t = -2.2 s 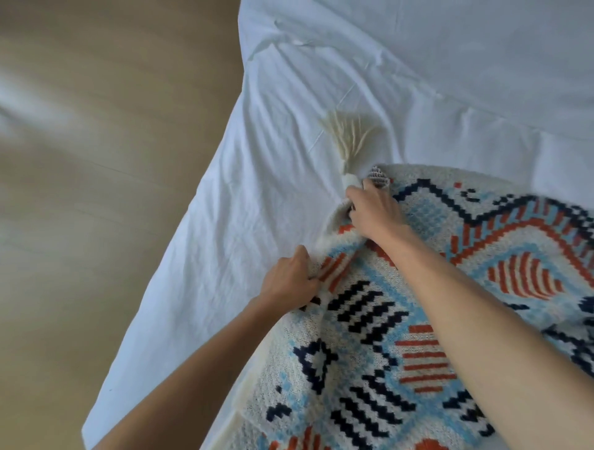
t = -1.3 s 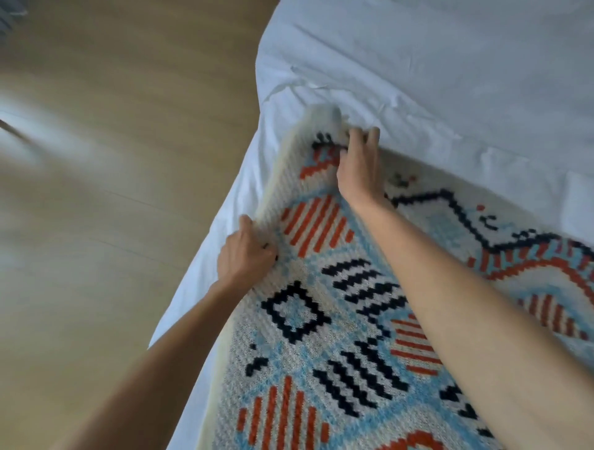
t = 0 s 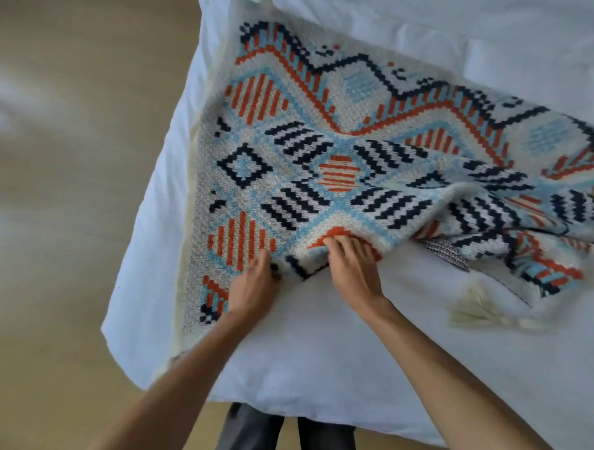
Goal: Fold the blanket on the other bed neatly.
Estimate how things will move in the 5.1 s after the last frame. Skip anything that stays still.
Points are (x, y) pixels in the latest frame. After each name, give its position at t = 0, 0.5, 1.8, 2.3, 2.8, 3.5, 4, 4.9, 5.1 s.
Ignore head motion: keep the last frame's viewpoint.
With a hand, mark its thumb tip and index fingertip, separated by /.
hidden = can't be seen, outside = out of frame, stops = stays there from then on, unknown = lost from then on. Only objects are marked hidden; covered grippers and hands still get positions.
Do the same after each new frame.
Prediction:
patterned knit blanket with tassels: (381, 176) (395, 176) (409, 203) (446, 216) (446, 216) (483, 249) (464, 249) (424, 237) (429, 231)
left hand: (266, 269)/(268, 257) (271, 258)/(273, 252) (411, 305)/(417, 281) (463, 298)/(467, 281) (502, 369)/(513, 343) (539, 404)/(538, 380) (469, 394)/(466, 374) (242, 383)/(255, 353) (268, 355)/(265, 338)
right hand: (336, 260)/(331, 246) (375, 256)/(383, 240) (501, 299)/(512, 276) (558, 348)/(561, 352) (569, 406)/(560, 370) outside (560, 419)/(552, 412) (387, 387)/(379, 382) (404, 373)/(396, 366)

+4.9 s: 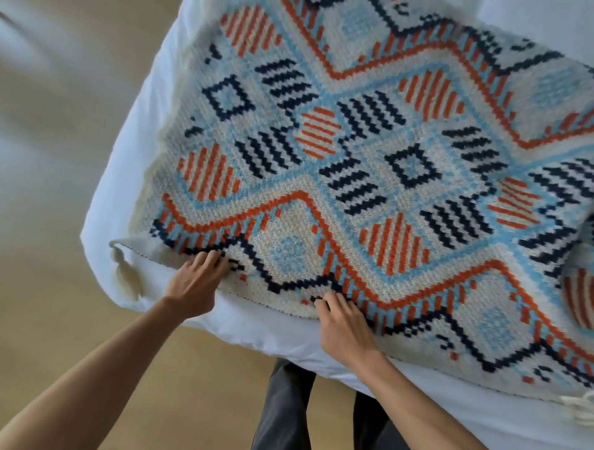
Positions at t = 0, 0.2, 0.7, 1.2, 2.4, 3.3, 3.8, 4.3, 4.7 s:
patterned knit blanket with tassels: (394, 176) (401, 170) (427, 176) (489, 193) (555, 182) (514, 160) (501, 145) (492, 149) (489, 150)
left hand: (191, 293)/(210, 270) (221, 273)/(223, 259) (462, 255)/(465, 233) outside outside (581, 64)/(578, 60) (559, 48)/(582, 20) (516, 66)/(524, 42) (509, 86)/(520, 60)
right hand: (331, 320)/(324, 315) (348, 307)/(344, 301) (530, 305)/(531, 294) outside outside outside outside outside outside

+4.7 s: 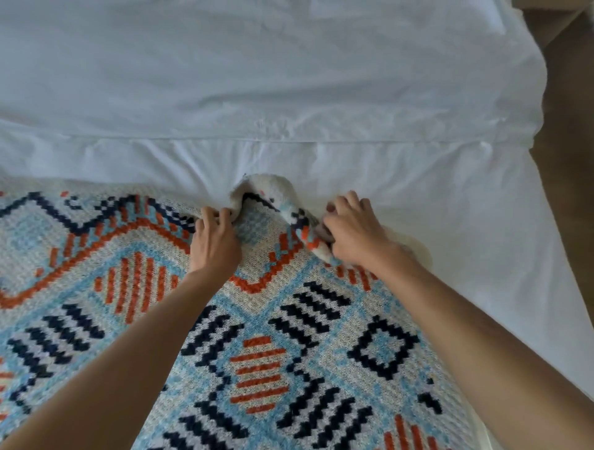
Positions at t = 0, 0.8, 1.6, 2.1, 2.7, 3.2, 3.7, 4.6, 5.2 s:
patterned knit blanket with tassels: (218, 325) (198, 308) (177, 332) (213, 365) (269, 408) (292, 416) (273, 427) outside outside
left hand: (227, 240)/(225, 212) (206, 204)/(212, 166) (205, 231)/(203, 204) (354, 349)/(360, 317) outside/(445, 427) outside outside/(471, 444) outside/(204, 438) outside
right hand: (332, 237)/(330, 225) (331, 197)/(318, 171) (290, 240)/(297, 217) (433, 427)/(438, 393) outside outside outside outside outside

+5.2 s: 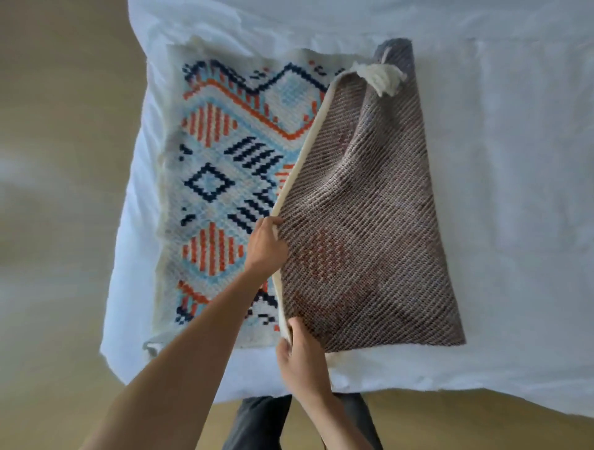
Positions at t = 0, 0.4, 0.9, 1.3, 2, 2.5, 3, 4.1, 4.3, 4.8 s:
patterned knit blanket with tassels: (306, 209) (304, 210) (287, 203) (283, 201) (278, 207) (274, 213) (280, 206) (275, 193) stops
left hand: (275, 243)/(280, 218) (214, 248)/(226, 217) (172, 237)/(187, 213) (163, 282)/(160, 274) (161, 350)/(162, 341) (138, 352)/(134, 353) (135, 349)/(136, 339) outside outside (46, 55)/(54, 64)
right hand: (285, 334)/(285, 326) (213, 338)/(215, 326) (152, 319)/(160, 304) (179, 322)/(177, 305) (191, 330)/(188, 313) (197, 330)/(194, 315) (180, 339)/(184, 328) outside outside (87, 151)/(89, 156)

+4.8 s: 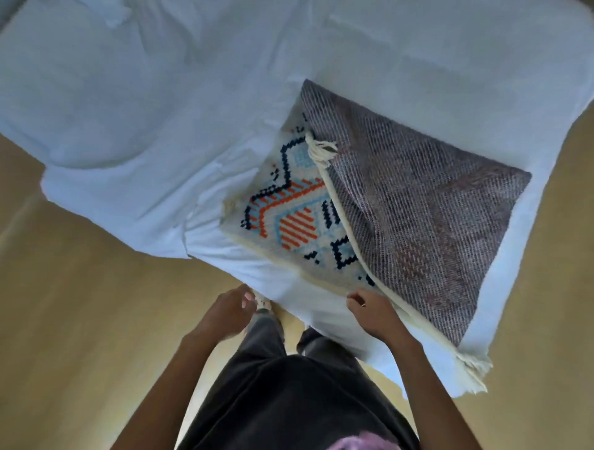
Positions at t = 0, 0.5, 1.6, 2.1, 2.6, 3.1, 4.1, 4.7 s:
patterned knit blanket with tassels: (385, 204) (379, 207) (382, 207) (376, 207) (371, 201) (362, 197) (369, 203) (374, 207)
left hand: (253, 299)/(253, 300) (300, 179)/(307, 170) (253, 210)/(258, 197) (243, 214)/(249, 208) (236, 203)/(244, 197) (209, 219)/(215, 208) (229, 224)/(225, 218) (244, 241)/(254, 228)
right hand: (348, 299)/(345, 303) (337, 222)/(338, 219) (308, 238)/(313, 227) (304, 248)/(309, 243) (268, 244)/(269, 230) (252, 224)/(255, 218) (294, 264)/(292, 243) (286, 258)/(282, 246)

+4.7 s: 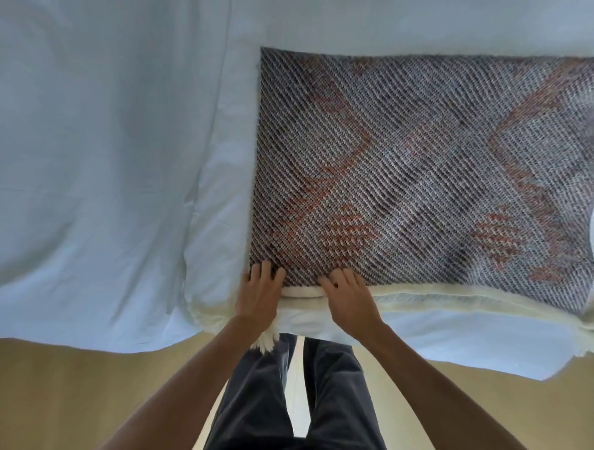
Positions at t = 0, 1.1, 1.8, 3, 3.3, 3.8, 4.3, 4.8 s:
patterned knit blanket with tassels: (422, 181) (411, 179) (424, 187) (473, 201) (476, 182) (401, 185) (347, 182) (338, 180)
left hand: (273, 297)/(278, 274) (334, 296)/(345, 285) (406, 313)/(420, 295) (584, 250)/(566, 246) outside/(582, 180) (412, 130)/(414, 139) (285, 149)/(280, 153) (259, 154)/(256, 159)
right hand: (339, 298)/(328, 284) (475, 304)/(469, 288) (539, 315)/(532, 305) (576, 284)/(589, 284) (546, 276)/(544, 261) (383, 275)/(384, 251) (271, 278)/(279, 254) (254, 279)/(263, 259)

